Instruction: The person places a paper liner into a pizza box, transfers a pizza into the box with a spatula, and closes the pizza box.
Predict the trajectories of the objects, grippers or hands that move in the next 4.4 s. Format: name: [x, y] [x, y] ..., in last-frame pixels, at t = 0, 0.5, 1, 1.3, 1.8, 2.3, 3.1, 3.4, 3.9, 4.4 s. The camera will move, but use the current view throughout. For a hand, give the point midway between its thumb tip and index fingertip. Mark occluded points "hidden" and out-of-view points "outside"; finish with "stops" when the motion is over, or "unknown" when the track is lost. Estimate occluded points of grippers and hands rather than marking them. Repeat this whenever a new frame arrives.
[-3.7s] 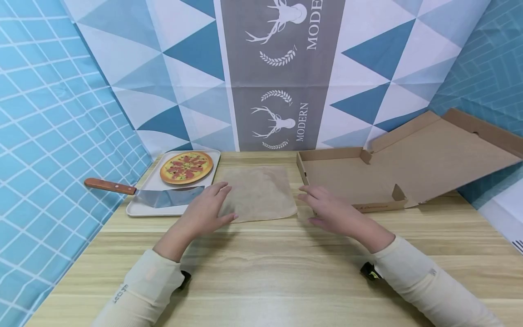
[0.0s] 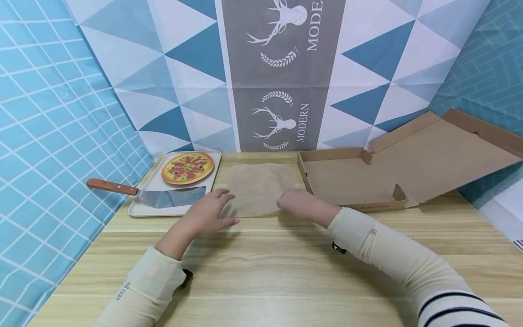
brown paper liner: [259, 189] [258, 190] [258, 191] [260, 188] [262, 185] [260, 188] [257, 184] [256, 184] [269, 189] [288, 185]
right hand: [285, 210] [289, 203] [291, 196] [298, 190] [302, 186] [305, 181] [318, 181] [323, 180] [317, 182] [336, 183]

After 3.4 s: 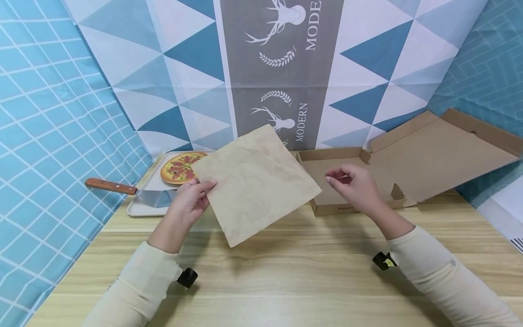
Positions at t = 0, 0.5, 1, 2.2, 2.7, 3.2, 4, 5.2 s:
brown paper liner: [255, 183] [267, 188] [287, 184] [341, 162] [351, 162] [353, 165] [351, 166] [347, 168]
left hand: [207, 179] [219, 178] [230, 180] [260, 188] [269, 191] [270, 192] [290, 192] [307, 187]
right hand: [322, 179] [315, 182] [334, 182] [384, 169] [395, 169] [395, 168] [391, 168] [386, 168]

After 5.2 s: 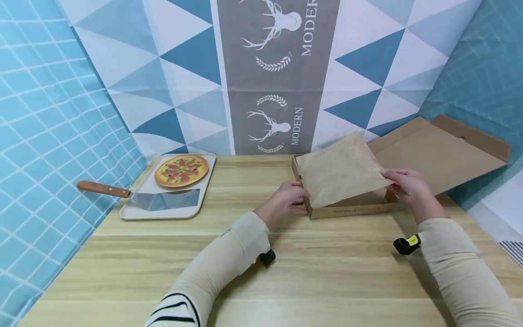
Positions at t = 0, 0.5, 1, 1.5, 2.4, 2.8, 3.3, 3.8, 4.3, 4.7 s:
brown paper liner: [342, 172] [338, 173] [339, 176] [340, 181] [340, 183] [337, 184] [333, 185] stops
right hand: [380, 172] [375, 173] [371, 175] [373, 180] [369, 182] [352, 201] [357, 201] [350, 188] [334, 183] [324, 185]

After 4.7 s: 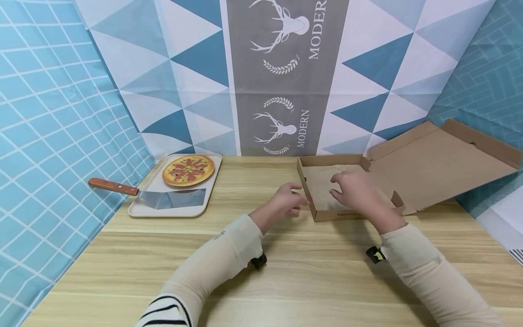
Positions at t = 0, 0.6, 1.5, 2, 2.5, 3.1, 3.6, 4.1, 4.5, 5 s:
left hand: [302, 196] [290, 198] [245, 201] [225, 199] [206, 193] [183, 191] [159, 188] [115, 190] [105, 194] [112, 200]
right hand: [330, 187] [305, 190] [277, 204] [255, 210] [233, 211] [204, 208] [193, 213] stops

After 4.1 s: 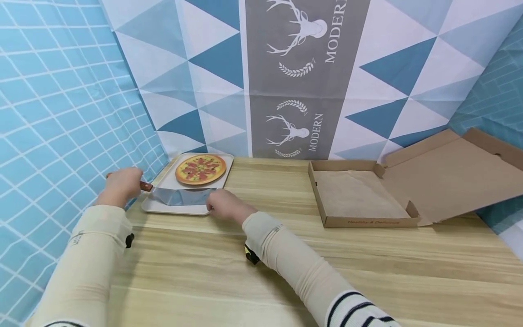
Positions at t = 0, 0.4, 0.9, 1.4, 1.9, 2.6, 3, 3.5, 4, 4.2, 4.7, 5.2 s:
metal spatula with wooden handle: [163, 193] [160, 194] [158, 197] [153, 200] [151, 195] [186, 194] [202, 195] [207, 196] [209, 194] [207, 195] [197, 196] [178, 197]
left hand: [130, 185] [121, 188] [127, 195] [115, 197] [112, 192] [155, 186] [174, 185] [180, 186] [185, 200] [185, 203] [177, 202] [159, 204]
right hand: [204, 213] [206, 210] [205, 211] [203, 212] [205, 206] [198, 199] [210, 200] [219, 202] [220, 194] [219, 197] [213, 198] [215, 192]

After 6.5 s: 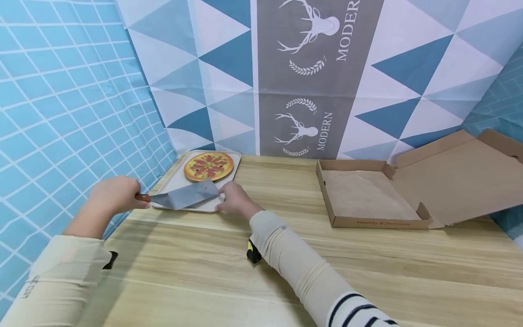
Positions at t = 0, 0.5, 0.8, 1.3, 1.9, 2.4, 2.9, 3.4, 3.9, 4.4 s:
metal spatula with wooden handle: [163, 199] [158, 199] [152, 201] [150, 201] [155, 201] [163, 198] [172, 195] [180, 191] [184, 188] [190, 184]
left hand: [134, 207] [130, 208] [124, 208] [123, 208] [128, 208] [140, 205] [149, 202] [160, 198] [167, 194] [174, 189]

